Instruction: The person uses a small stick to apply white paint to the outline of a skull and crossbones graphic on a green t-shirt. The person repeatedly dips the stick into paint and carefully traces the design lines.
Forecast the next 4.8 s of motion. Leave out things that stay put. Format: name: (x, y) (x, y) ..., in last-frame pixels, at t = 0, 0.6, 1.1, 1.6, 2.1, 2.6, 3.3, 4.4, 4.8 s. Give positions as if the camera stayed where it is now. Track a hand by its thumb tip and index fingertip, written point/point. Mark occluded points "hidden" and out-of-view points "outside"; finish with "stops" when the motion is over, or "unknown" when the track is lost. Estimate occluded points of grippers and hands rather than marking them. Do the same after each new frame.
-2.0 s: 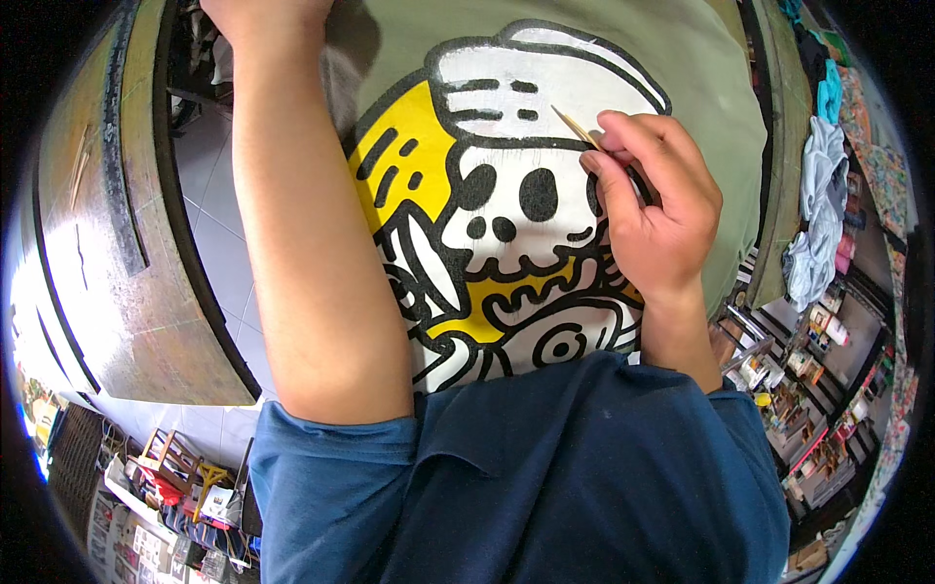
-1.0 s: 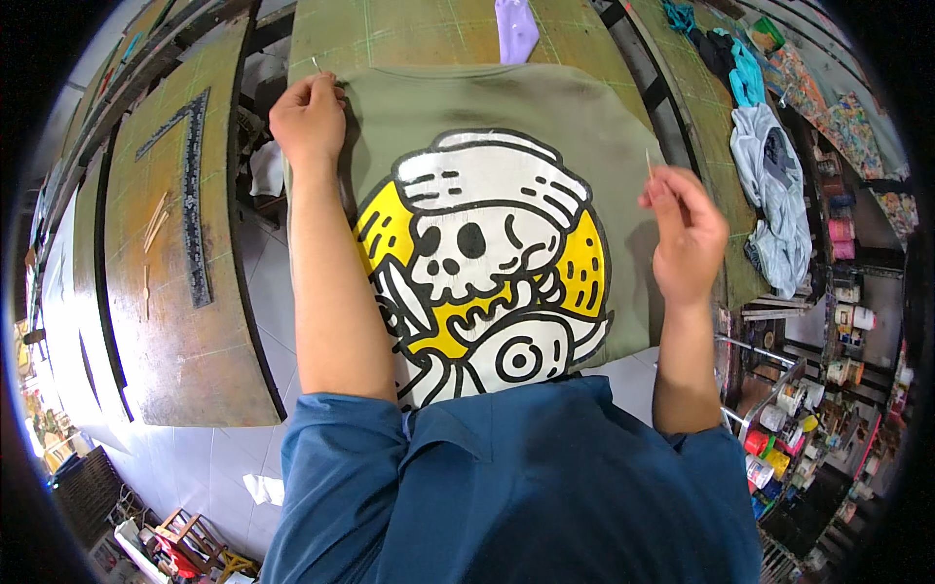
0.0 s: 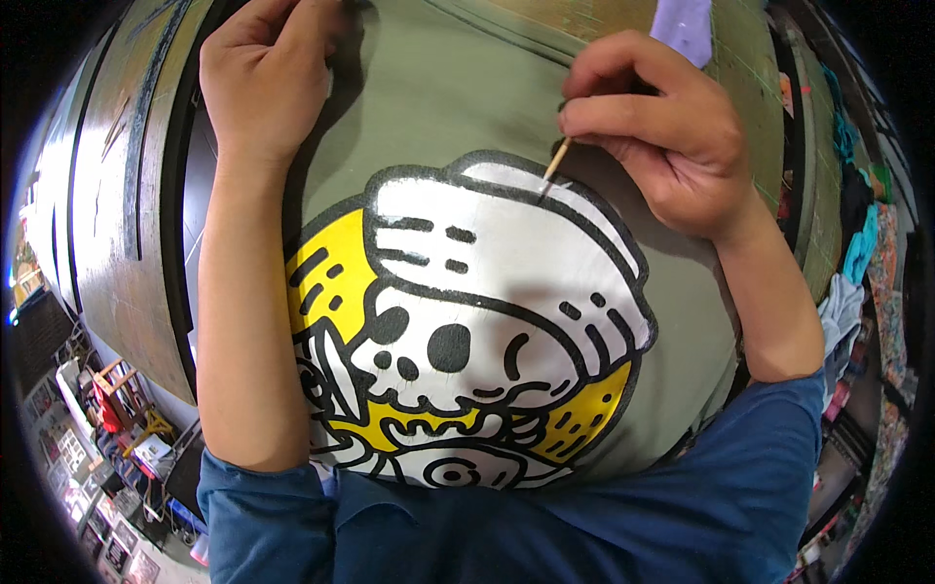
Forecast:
thin wooden paint stick: (557, 159) (563, 160) (555, 163) (561, 165) (574, 166) (567, 167) (553, 166) (574, 166) (591, 120)
left hand: (309, 4)/outside outside outside outside outside unknown
right hand: (581, 134)/(568, 120) (599, 135)/(569, 126) (585, 148)/(561, 130) (578, 149)/(564, 150) (594, 145)/(577, 150) (594, 141)/(569, 141) (574, 151)/(560, 147) (585, 144)/(569, 143) (621, 111)/(597, 107)

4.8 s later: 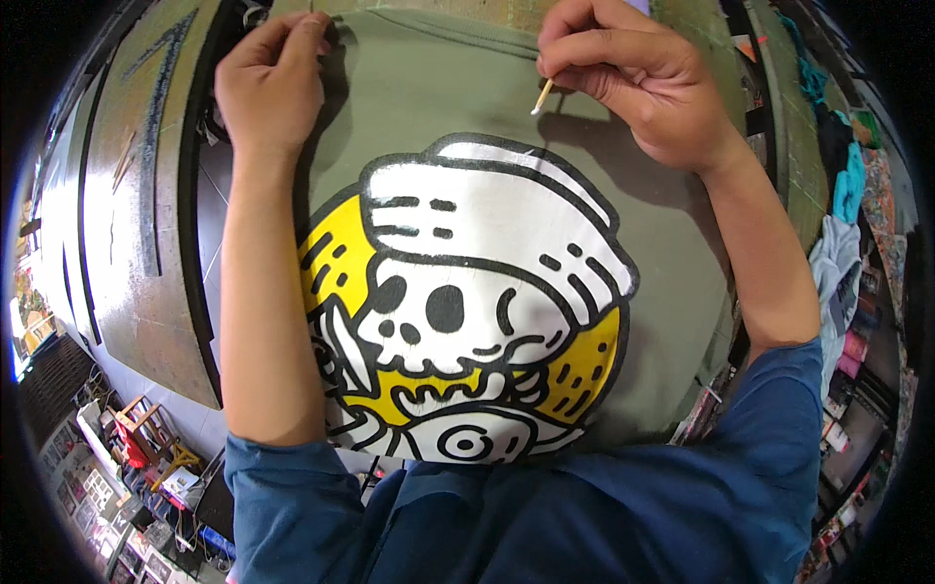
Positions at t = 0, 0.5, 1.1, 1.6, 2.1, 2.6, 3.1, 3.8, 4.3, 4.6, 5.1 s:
thin wooden paint stick: (545, 92) (714, 277) (627, 208) (615, 210) (616, 211) (618, 214) (614, 213) stops
thin wooden paint stick: (311, 7) outside hidden hidden hidden hidden hidden hidden hidden hidden hidden
left hand: (316, 21)/(324, 18) (327, 11)/(326, 14) (303, 24)/(313, 17) (315, 11)/(332, 19) (297, 25)/(303, 15) (306, 19)/(313, 10) stops
right hand: (571, 80)/(546, 79) (711, 293)/(714, 275) (638, 224)/(644, 212) (632, 225)/(634, 212) stops

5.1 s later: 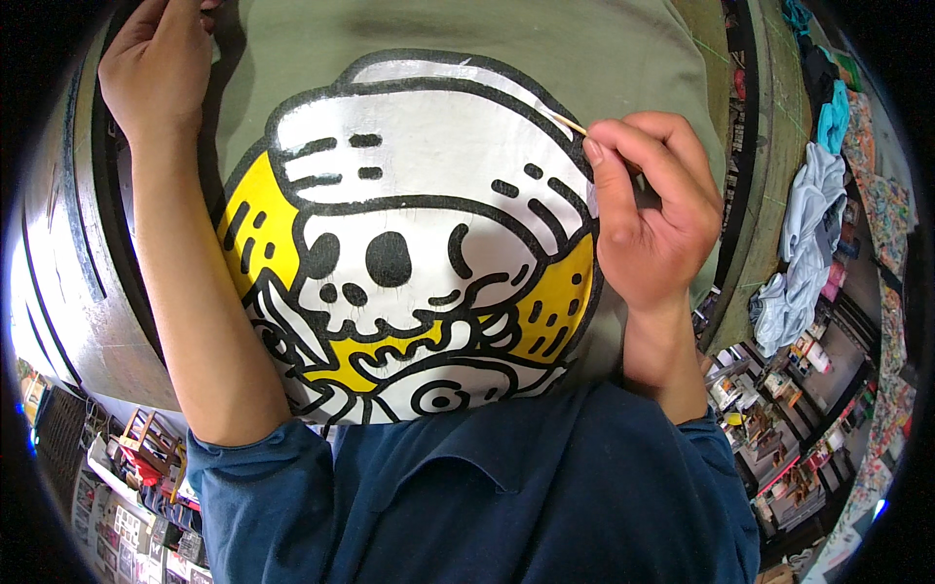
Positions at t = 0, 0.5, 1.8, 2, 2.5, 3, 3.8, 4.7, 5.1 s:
thin wooden paint stick: (573, 127) (568, 123) (574, 126) (568, 126) (583, 123) (578, 132) (585, 140) (578, 135) (586, 144)
left hand: outside outside outside/(190, 21) outside/(186, 22) outside/(189, 17) outside/(197, 7) outside/(201, 7) outside outside

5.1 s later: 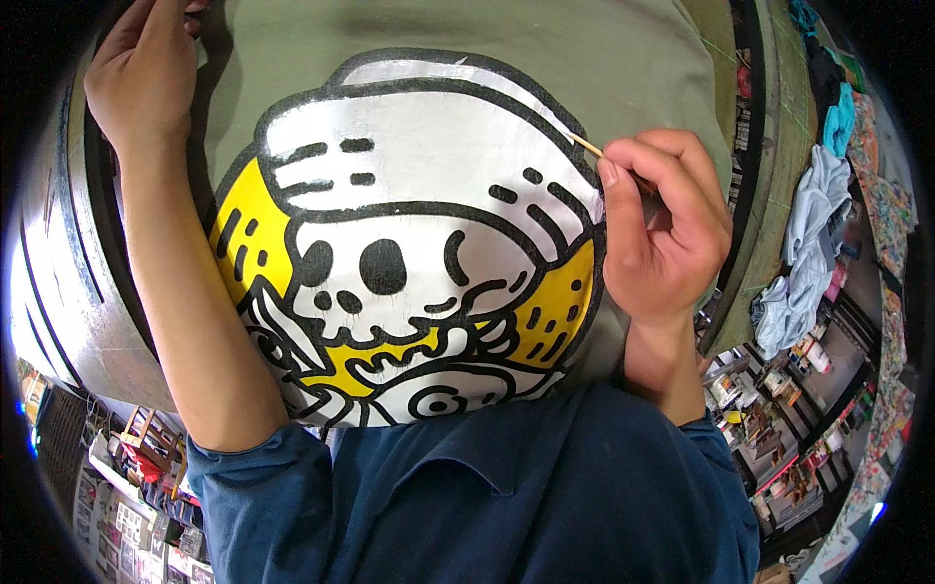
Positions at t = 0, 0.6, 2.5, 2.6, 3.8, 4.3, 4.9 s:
thin wooden paint stick: (589, 146) (598, 152) (589, 162) (591, 166) (588, 159) (586, 148) (573, 138)
right hand: (609, 162)/(611, 152) (616, 168)/(622, 161) (610, 180)/(612, 163) (614, 184)/(616, 165) (606, 186)/(609, 165) (608, 170)/(608, 149) (595, 162)/(595, 144)

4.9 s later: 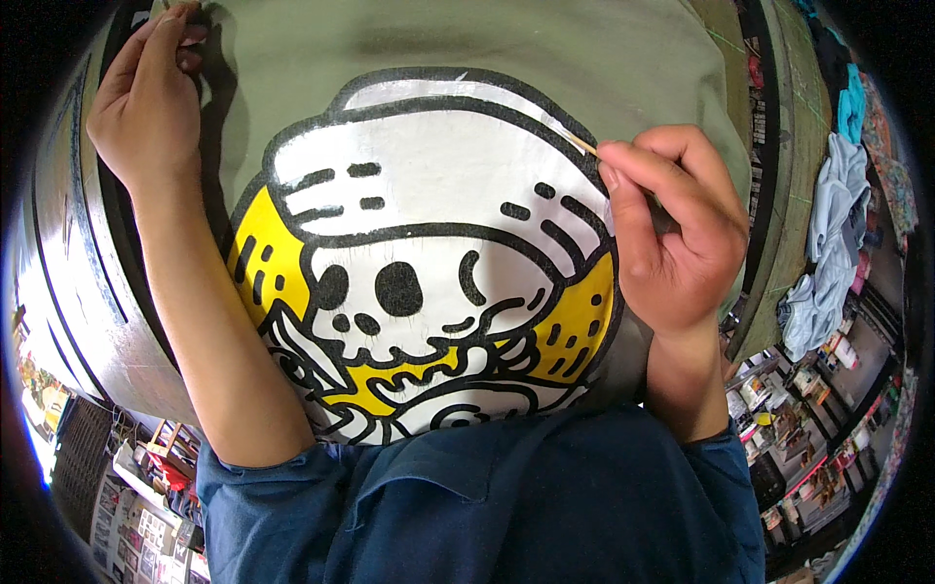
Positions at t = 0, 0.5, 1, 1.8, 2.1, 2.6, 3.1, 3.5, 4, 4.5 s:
thin wooden paint stick: (584, 146) (580, 139) (581, 141) (586, 132) (597, 146) (579, 134) (600, 128) (662, 97) (675, 249) (478, 282)
thin wooden paint stick: (165, 4) hidden hidden hidden hidden hidden (171, 3) outside hidden hidden
left hand: (168, 33)/(175, 12) (172, 26)/(179, 11) (174, 23)/(180, 10) (175, 22)/(183, 11) (175, 23)/(183, 9) (178, 19)/(184, 7) (179, 20)/(189, 8) (197, 3)/outside outside outside
right hand: (608, 169)/(607, 151) (604, 162)/(601, 143) (605, 161)/(601, 142) (614, 154)/(607, 136) (628, 165)/(619, 146) (607, 158)/(603, 140) (622, 149)/(617, 132) (676, 140)/(672, 113) (662, 289)/(671, 243) (510, 286)/(499, 279)

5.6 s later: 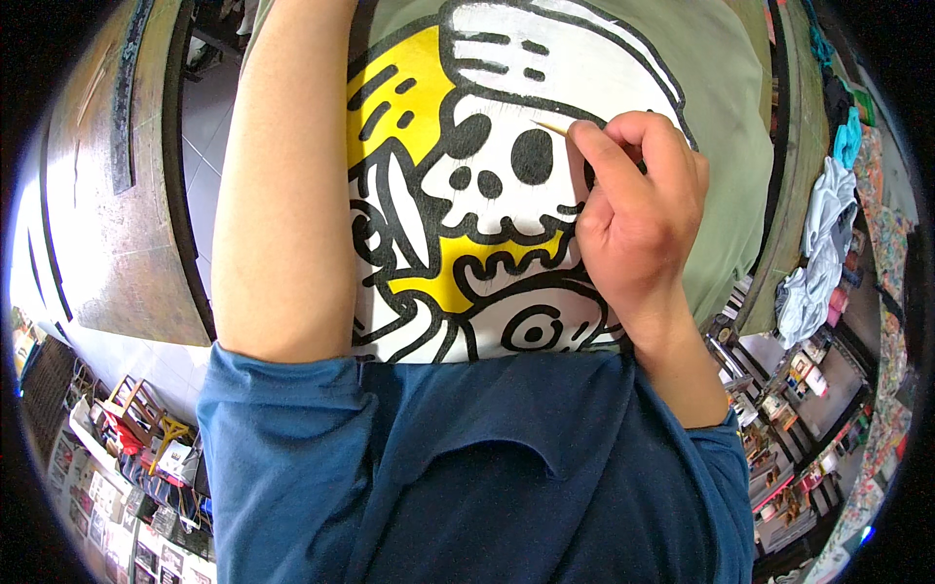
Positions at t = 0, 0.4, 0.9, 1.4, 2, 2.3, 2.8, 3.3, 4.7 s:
thin wooden paint stick: (554, 128) (550, 129) (551, 131) (551, 127) (566, 127) (558, 130) (561, 124) (559, 134) (700, 73)
right hand: (595, 168)/(576, 133) (583, 172)/(574, 139) (586, 179)/(575, 144) (577, 184)/(571, 160) (599, 175)/(581, 133) (598, 176)/(576, 134) (600, 172)/(576, 133) (607, 169)/(579, 134) (720, 96)/(713, 77)

